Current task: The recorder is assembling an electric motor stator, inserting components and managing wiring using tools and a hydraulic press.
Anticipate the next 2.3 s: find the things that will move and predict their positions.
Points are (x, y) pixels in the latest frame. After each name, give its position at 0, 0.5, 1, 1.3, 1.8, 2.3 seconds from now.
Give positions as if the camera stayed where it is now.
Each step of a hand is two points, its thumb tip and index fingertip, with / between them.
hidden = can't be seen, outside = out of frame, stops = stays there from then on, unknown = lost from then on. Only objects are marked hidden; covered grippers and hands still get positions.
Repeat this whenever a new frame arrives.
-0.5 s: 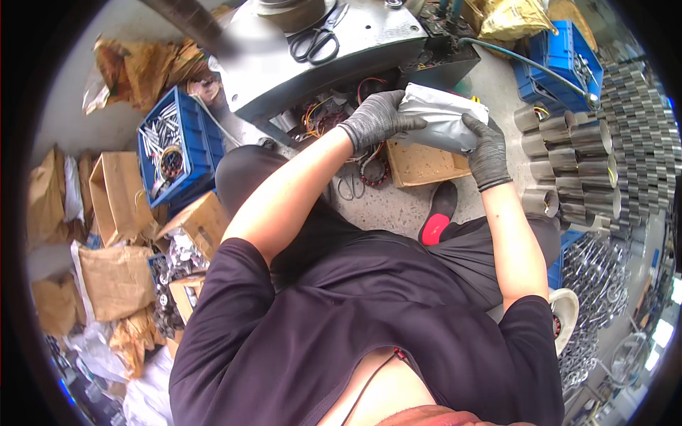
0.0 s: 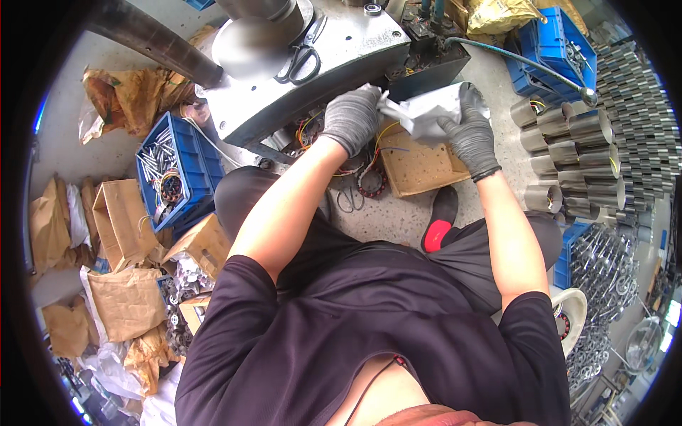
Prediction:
silver-grey plastic wrapper: (428, 112) (412, 114) (398, 122) (183, 239) (284, 355) hidden
cylindrical metal motor housing: hidden (423, 166) (417, 178) stops
left hand: (384, 111)/(375, 99) (398, 119)/(395, 101) (400, 107)/(406, 88) (178, 253)/(173, 245) (265, 360)/(269, 350) (307, 365)/(317, 366)
right hand: (446, 121)/(459, 100) (424, 158)/(423, 148) (430, 103)/(427, 85) (459, 97)/(447, 84) (464, 105)/(460, 103) (476, 108)/(474, 107)

